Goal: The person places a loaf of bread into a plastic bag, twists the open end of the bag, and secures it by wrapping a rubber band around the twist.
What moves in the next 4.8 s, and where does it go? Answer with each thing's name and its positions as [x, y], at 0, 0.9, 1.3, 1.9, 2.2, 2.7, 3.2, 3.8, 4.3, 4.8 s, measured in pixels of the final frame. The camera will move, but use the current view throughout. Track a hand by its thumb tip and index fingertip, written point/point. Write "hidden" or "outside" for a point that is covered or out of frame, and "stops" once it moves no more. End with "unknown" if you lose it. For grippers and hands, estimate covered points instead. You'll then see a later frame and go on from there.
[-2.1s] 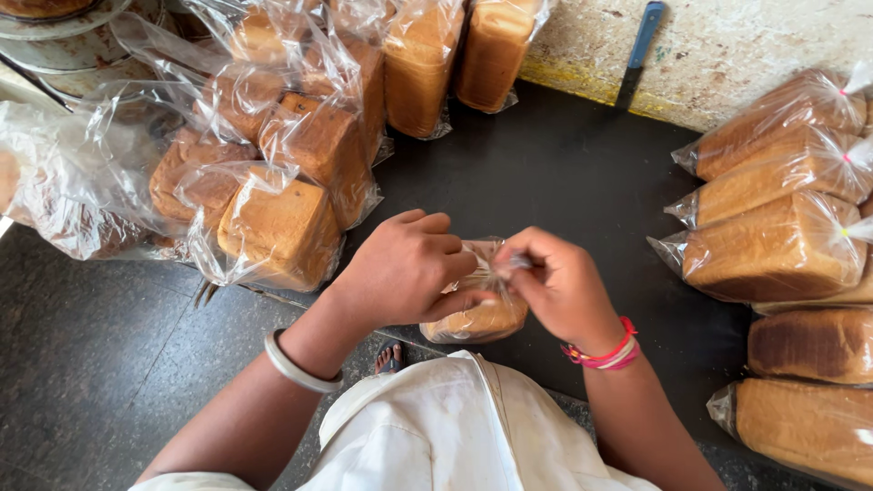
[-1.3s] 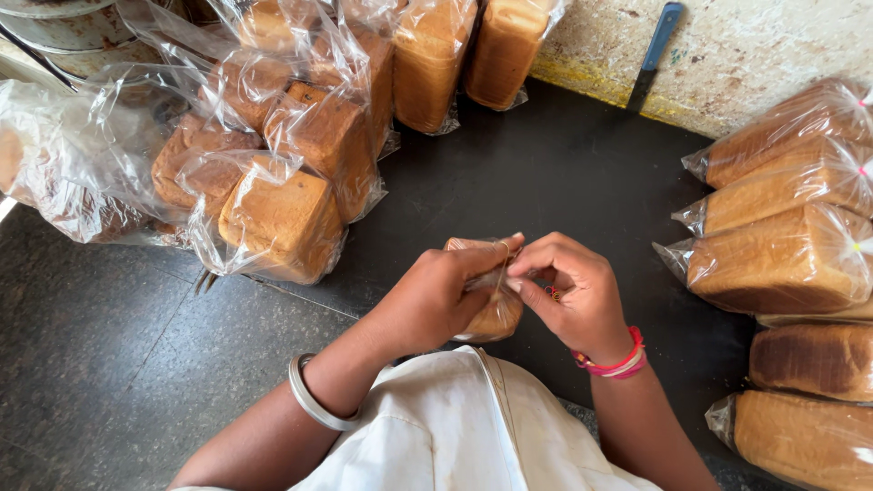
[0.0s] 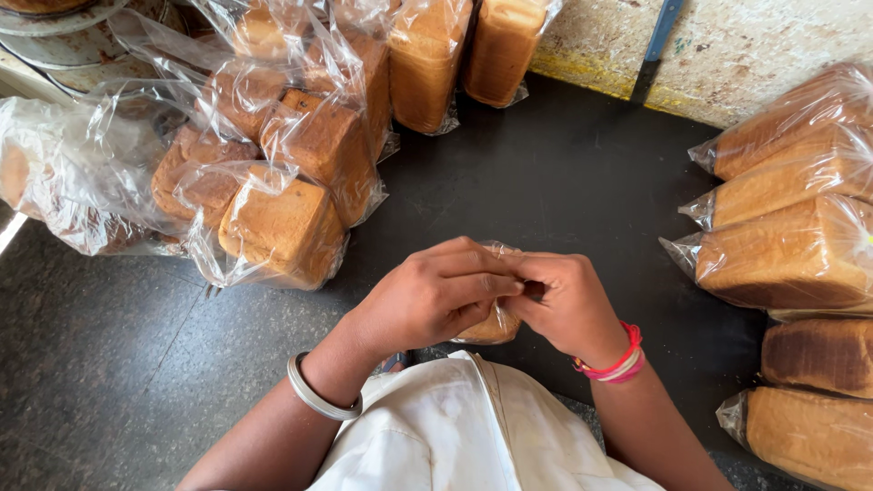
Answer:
bagged bread loaf: [488, 303] [484, 299] [474, 303] [480, 289] [489, 292] [494, 294] [497, 292] [511, 260] [767, 328] [796, 325]
pale yellow-green rubber band: hidden [477, 284] [484, 259] [502, 265] [510, 279] [510, 278] hidden hidden hidden [861, 321]
left hand: [490, 305]/[516, 285] [465, 344]/[438, 320] [464, 259]/[499, 247] [500, 294]/[511, 253] [500, 304]/[515, 268] [505, 287]/[491, 276] [492, 305]/[495, 258] [518, 289]/[481, 197] [653, 334]/[650, 245] [520, 304]/[516, 260]
right hand: [503, 291]/[489, 266] [507, 280]/[505, 274] [506, 288]/[508, 277] [524, 287]/[548, 249] [508, 271]/[540, 239] [534, 276]/[547, 247] [537, 284]/[543, 258] [552, 319]/[572, 251] [708, 345]/[824, 368] [740, 333]/[855, 375]

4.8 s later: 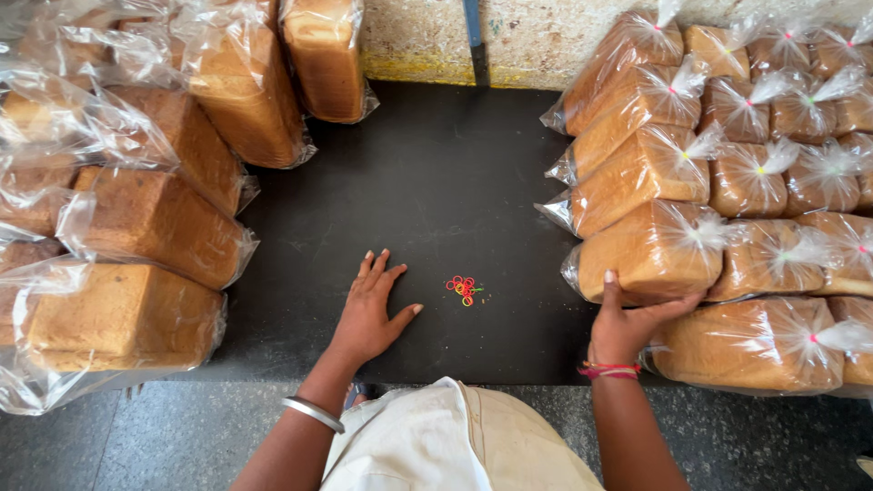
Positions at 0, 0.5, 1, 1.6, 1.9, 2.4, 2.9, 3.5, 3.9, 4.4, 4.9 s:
green rubber band: [477, 289] [477, 289] [477, 289] [473, 292] [473, 283] [387, 284] [379, 284] [377, 284] [374, 291] stops
left hand: [415, 309]/[401, 267] [416, 307]/[399, 270] [411, 307]/[395, 272] [415, 302]/[399, 273] [409, 302]/[392, 271] [366, 286]/[355, 259] [366, 284]/[351, 259] stops
right hand: [610, 275]/[705, 283] [528, 254]/[548, 211] [503, 263]/[504, 244] [476, 293]/[475, 287] [480, 285]/[478, 281] [391, 291]/[388, 287] [384, 288]/[379, 282] [382, 288]/[376, 285] [375, 292]/[373, 290] [379, 292]/[376, 290] [380, 296]/[379, 295]

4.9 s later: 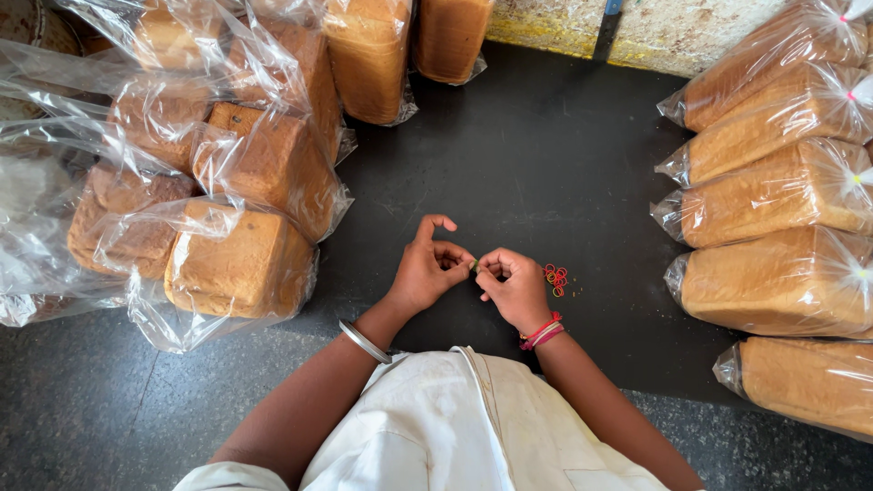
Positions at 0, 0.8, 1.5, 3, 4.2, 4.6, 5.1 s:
green rubber band: [475, 266] [473, 264] [473, 269] [560, 298] [523, 271] [526, 283] [492, 282]
pile of colored rubber bands: [555, 278] [555, 278] [555, 278] [549, 277] [505, 249] [513, 248] [513, 248]
left hand: [469, 264]/[452, 228] [467, 266]/[451, 227] [473, 270]/[461, 236] [487, 287]/[478, 268] [468, 263]/[472, 250] [452, 295]/[448, 261] [402, 345]/[365, 347]
right hand: [477, 270]/[476, 269] [487, 263]/[478, 258] [484, 273]/[480, 278] [555, 301]/[570, 271] [515, 265]/[522, 234] [513, 268]/[510, 217] [452, 297]/[456, 212]

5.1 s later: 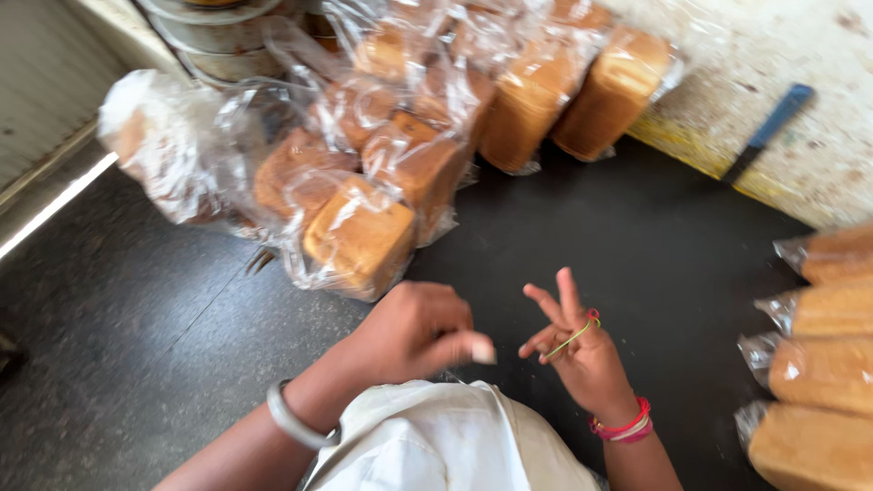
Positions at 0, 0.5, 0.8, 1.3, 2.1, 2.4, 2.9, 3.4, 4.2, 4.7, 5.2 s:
bagged bread loaf: [359, 239] [359, 239] [370, 234] [382, 241] [502, 311] [520, 310] [508, 319] [512, 321] [514, 320] stops
green rubber band: [570, 338] [392, 232] [434, 235] [424, 253] [668, 350] [724, 389] [673, 376] [651, 387] [620, 356] [610, 381] [623, 335]
left hand: [485, 354]/[447, 344] [317, 278]/[352, 224] [282, 225]/[294, 212] [332, 235]/[340, 206] [456, 269]/[438, 247] [478, 256]/[483, 247] [504, 293]/[522, 219] [508, 308]/[518, 273] [500, 282]/[499, 272] [501, 331]/[510, 212] [512, 296]/[531, 259]
right hand: [532, 336]/[564, 264] [389, 255]/[351, 166] [416, 257]/[385, 226] [422, 286]/[402, 247] [640, 377]/[642, 365] [675, 404]/[672, 390] [629, 374]/[706, 288] [607, 384]/[636, 323] [599, 342]/[602, 321] [574, 381]/[644, 293] [578, 339]/[609, 280]

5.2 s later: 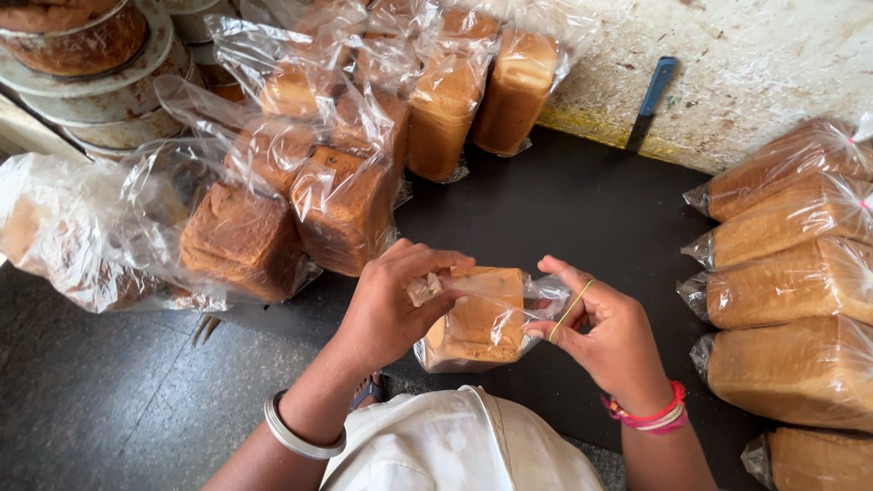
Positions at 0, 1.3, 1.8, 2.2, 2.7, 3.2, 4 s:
bagged bread loaf: [476, 319] [480, 334] [484, 344] [468, 332] [475, 330] [470, 325] [500, 311]
green rubber band: [570, 310] [515, 290] [502, 275] [505, 281] [506, 283] [502, 284] [496, 302]
left hand: [460, 301]/[468, 262] [489, 309]/[493, 288] [491, 328]/[495, 314] [464, 328]/[472, 289] [476, 308]/[475, 291] [482, 293]/[497, 267] [456, 367]/[413, 343]
right hand: [533, 324]/[545, 262] [492, 315]/[487, 269] [480, 325]/[467, 297] [483, 313]/[475, 303] [481, 313]/[470, 285] [482, 316]/[482, 299] [528, 307]/[525, 301]

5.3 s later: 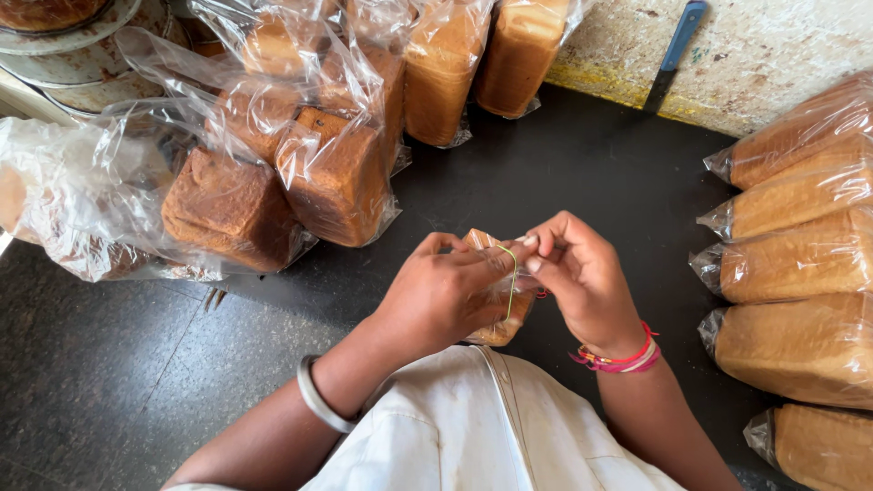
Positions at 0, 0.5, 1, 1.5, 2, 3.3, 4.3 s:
green rubber band: [511, 277] [511, 244] [527, 264] [512, 267] [497, 269] [518, 260] [511, 269]
left hand: [507, 313]/[522, 253] [502, 288]/[515, 236] [491, 272]/[496, 261] [484, 308]/[508, 284] [474, 269]/[464, 299] [501, 305]/[524, 261] [507, 301]/[524, 242]
right hand: [531, 257]/[540, 253] [499, 277]/[522, 265] [591, 259]/[542, 238] [507, 298]/[496, 255] [529, 272]/[524, 258] [533, 286]/[536, 280] [532, 273]/[535, 272]

